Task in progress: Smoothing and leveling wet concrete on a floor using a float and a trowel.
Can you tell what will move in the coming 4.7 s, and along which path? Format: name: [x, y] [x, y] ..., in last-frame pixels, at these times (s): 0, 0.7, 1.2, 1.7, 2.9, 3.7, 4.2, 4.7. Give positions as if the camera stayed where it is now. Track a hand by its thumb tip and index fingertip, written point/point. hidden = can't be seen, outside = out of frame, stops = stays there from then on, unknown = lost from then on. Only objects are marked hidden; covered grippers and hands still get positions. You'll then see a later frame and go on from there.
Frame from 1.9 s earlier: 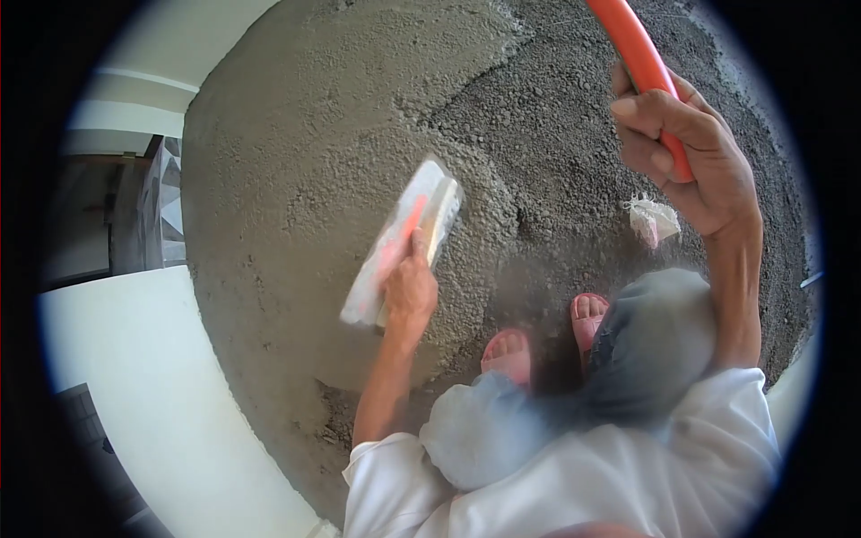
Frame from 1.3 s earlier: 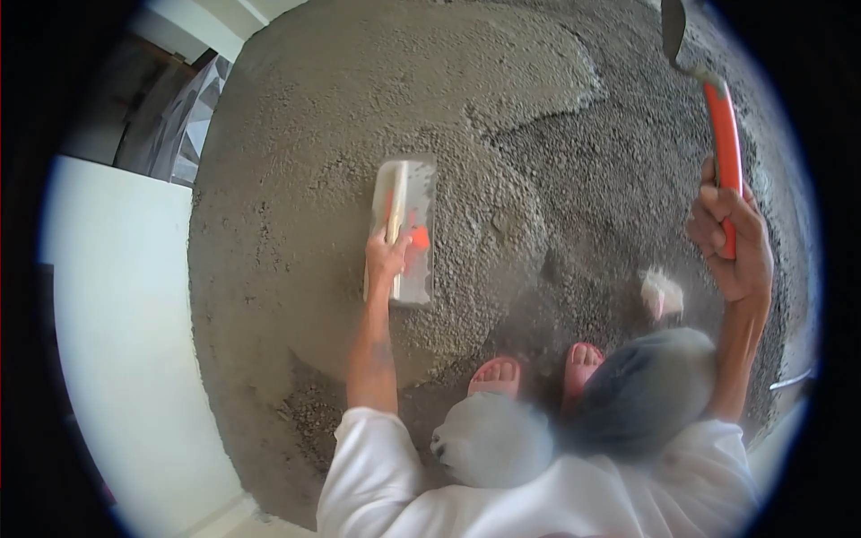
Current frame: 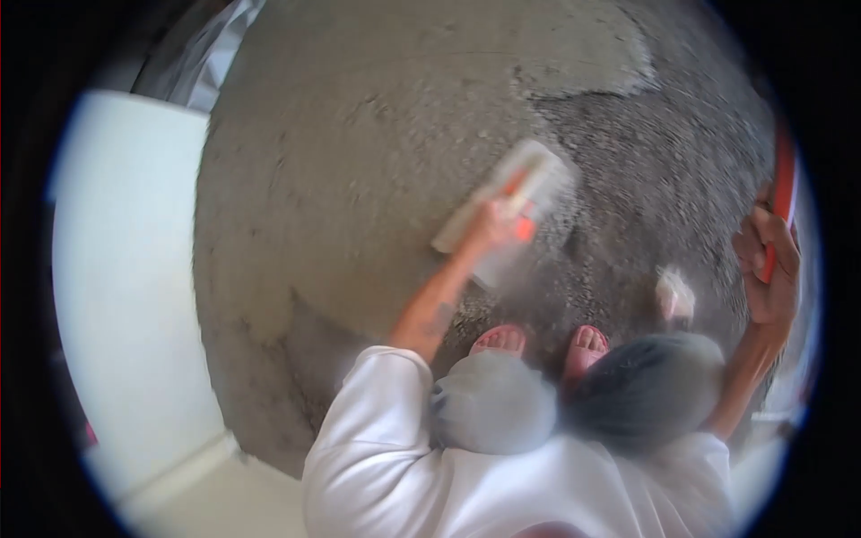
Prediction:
rectangular float with wooden handle: [506, 213] [450, 146] [422, 110] [412, 123] [367, 141] [361, 153] [354, 153] [316, 171]
pointed trowel with orange handle: [783, 141] [740, 103] [723, 106] [713, 104] [722, 147] [717, 171] [715, 167] [710, 201]
left hand: [524, 214]/[517, 204] [463, 143]/[455, 131] [430, 94]/[426, 92] [411, 114]/[407, 108] [364, 123]/[369, 125] [351, 143]/[355, 138] [352, 141]/[356, 138] [314, 156]/[319, 157]
right hand: [760, 208]/[753, 184] [729, 196]/[728, 175] [724, 193]/[725, 174] [710, 187]/[712, 171] [727, 222]/[728, 207] [720, 244]/[725, 227] [720, 245]/[725, 225] [721, 271]/[726, 251]

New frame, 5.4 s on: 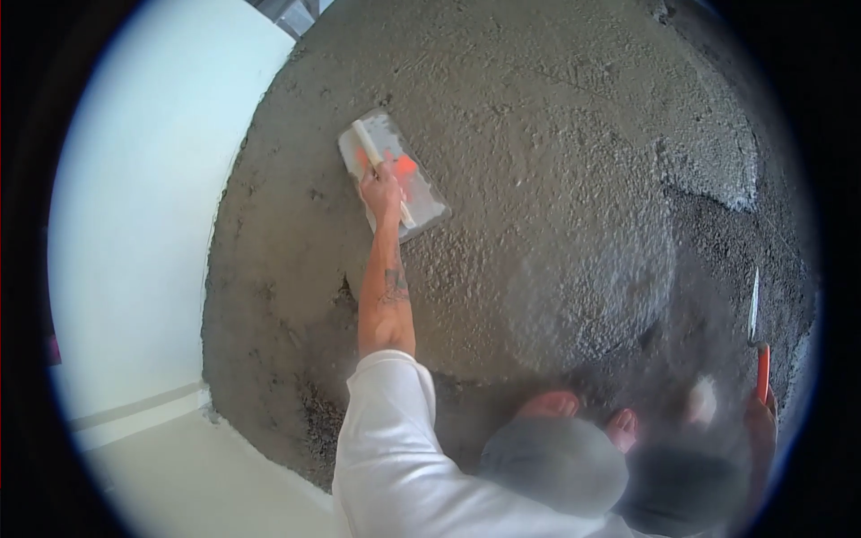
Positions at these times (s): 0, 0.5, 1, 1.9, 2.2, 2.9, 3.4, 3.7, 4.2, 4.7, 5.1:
rectangular float with wooden handle: [391, 175] [348, 276] [539, 245] [440, 296] [383, 318] [528, 314] [422, 288] [366, 263] [366, 264] [438, 160] [411, 146]
pointed trowel with orange handle: [764, 350] [759, 337] [769, 298] [739, 313] [738, 324] [745, 295] [729, 287] [733, 291] [743, 294] [764, 338] [769, 361]
left hand: [382, 164]/[386, 156] [345, 265]/[334, 254] [557, 253]/[541, 224] [464, 299]/[439, 274] [399, 319]/[375, 300] [540, 338]/[534, 304] [442, 301]/[426, 272] [388, 266]/[378, 262] [381, 274]/[372, 268] [461, 164]/[451, 145] [425, 150]/[414, 137]
right hand: [752, 400]/[757, 390] [750, 389]/[754, 380] [751, 362]/[757, 348] [730, 381]/[733, 364] [725, 389]/[732, 372] [726, 367]/[732, 350] [724, 355]/[729, 339] [728, 363]/[734, 345] [735, 360]/[741, 344] [747, 397]/[756, 386] [749, 406]/[754, 403]

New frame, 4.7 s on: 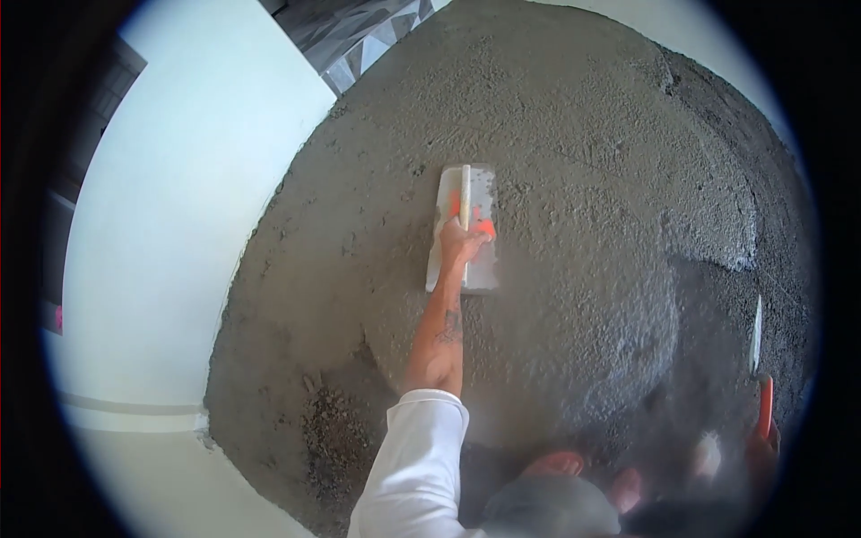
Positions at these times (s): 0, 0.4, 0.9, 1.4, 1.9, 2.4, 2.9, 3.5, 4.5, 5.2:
rectangular float with wooden handle: [463, 227] [439, 212] [414, 216] [360, 262] [339, 311] [475, 336] [397, 282] [368, 316] [356, 347] [388, 340]
pointed trowel with orange handle: [766, 381] [773, 402] [767, 393] [769, 409] [771, 398] [763, 371] [761, 378] [759, 368] [765, 383] [757, 370]
left hand: [484, 233]/[476, 215] [451, 217]/[442, 204] [430, 222]/[422, 209] [373, 264]/[366, 261] [347, 311]/[339, 309] [487, 354]/[474, 327] [416, 290]/[406, 282] [379, 324]/[372, 321] [368, 349]/[360, 347] [405, 341]/[386, 328]
right hand: [751, 438]/[760, 427] [755, 448]/[759, 444] [759, 437]/[761, 437] [758, 453]/[760, 450] [763, 441]/[764, 440] [755, 420]/[758, 413] [754, 425]/[756, 420] [756, 417]/[757, 412] [760, 430]/[759, 427] [755, 418]/[756, 413]

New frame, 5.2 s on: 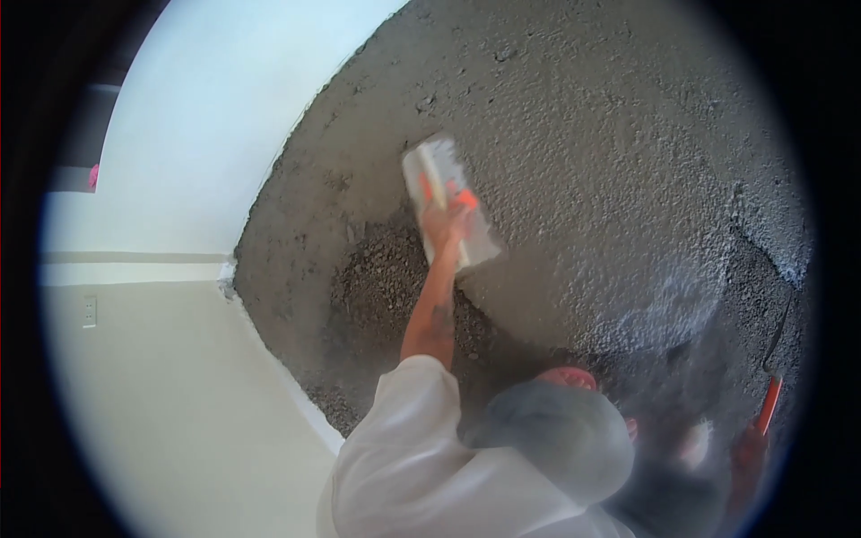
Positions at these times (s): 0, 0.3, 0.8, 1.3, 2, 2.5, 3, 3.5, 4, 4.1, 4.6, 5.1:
rectangular float with wooden handle: [449, 204] [408, 262] [559, 214] [605, 256] [327, 532] outside outside hidden [786, 201] [781, 187] [760, 142] [741, 102]
pointed trowel with orange handle: [775, 381] [780, 374] [800, 376] [728, 482] outside outside hidden hidden hidden [838, 363] hidden hidden
left hand: [466, 210]/[450, 193] [420, 263]/[403, 248] [560, 237]/[553, 212] [590, 285]/[633, 249] outside/[398, 476] outside outside unknown
right hand: [756, 428]/[758, 424] [759, 420]/[761, 416] [775, 418]/[774, 411] [698, 501]/[695, 505] outside outside unknown

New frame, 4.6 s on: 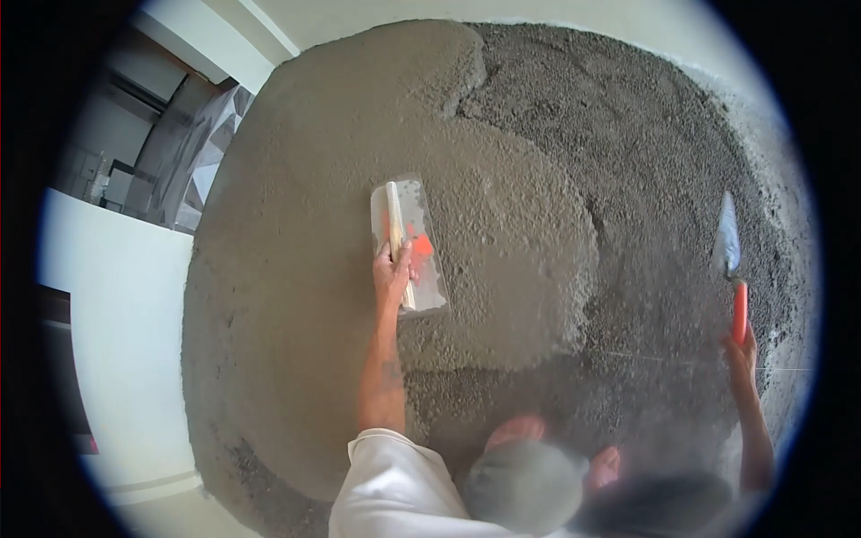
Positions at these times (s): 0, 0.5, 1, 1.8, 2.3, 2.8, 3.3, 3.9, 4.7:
rectangular float with wooden handle: [406, 245] [391, 196] [433, 162] [531, 200] [537, 277] [528, 355] [544, 298] [573, 282] [521, 294]
pointed trowel with orange handle: [739, 284] [779, 385] [777, 445] [776, 445] [773, 437] [757, 416] [776, 433] [772, 448] [772, 416]
left hand: [409, 241]/[411, 242] [380, 185]/[388, 198] [422, 149]/[424, 164] [533, 183]/[529, 197] [541, 269]/[531, 281] [531, 350]/[545, 346] [558, 308]/[562, 283] [584, 300]/[586, 278] [540, 308]/[542, 283]
right hand: [726, 338]/[734, 327] [756, 421]/[763, 417] [753, 475]/[756, 476] [748, 476]/[749, 478] [747, 469]/[747, 470] [746, 465]/[745, 462] [751, 469]/[752, 469] [745, 478]/[744, 479] [750, 456]/[750, 453]

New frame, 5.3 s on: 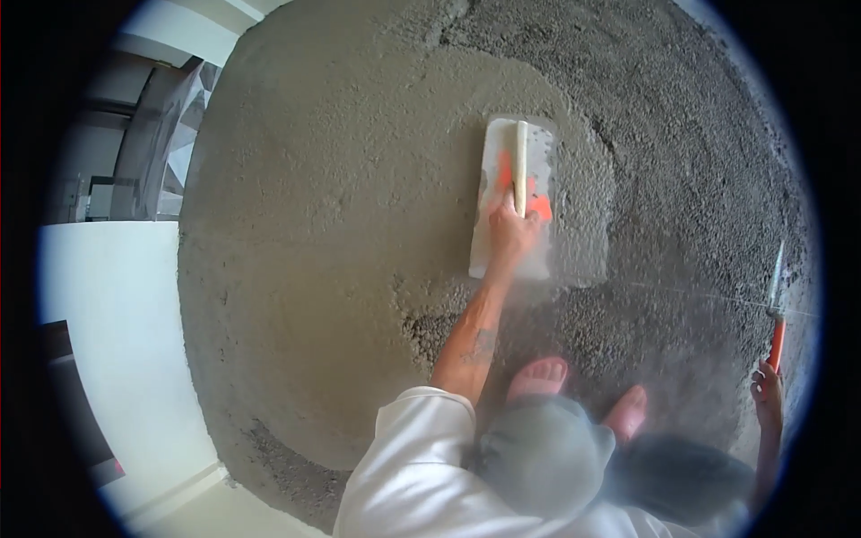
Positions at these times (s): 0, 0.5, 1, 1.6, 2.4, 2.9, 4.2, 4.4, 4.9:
rectangular float with wooden handle: [514, 198] [468, 143] [336, 198] [434, 148] [654, 285] [401, 254] [664, 291] [689, 269] [825, 268]
pointed trowel with orange handle: [780, 320] [775, 315] [769, 320] [777, 323] [783, 309] [754, 270] [778, 277] [780, 256] [831, 233]
left hand: [528, 208]/[521, 178] [486, 148]/[472, 128] [350, 192]/[341, 186] [449, 148]/[441, 135] [664, 302]/[673, 282] [413, 256]/[409, 251] [667, 301]/[669, 284] [701, 276]/[692, 259] [835, 270]/[817, 261]
right hand: [763, 361]/[764, 362] [763, 356]/[763, 357] [759, 363]/[759, 364] [764, 368]/[766, 369] [768, 353]/[770, 352] [745, 318]/[746, 319] [755, 321]/[754, 316] [759, 303]/[753, 303] unknown

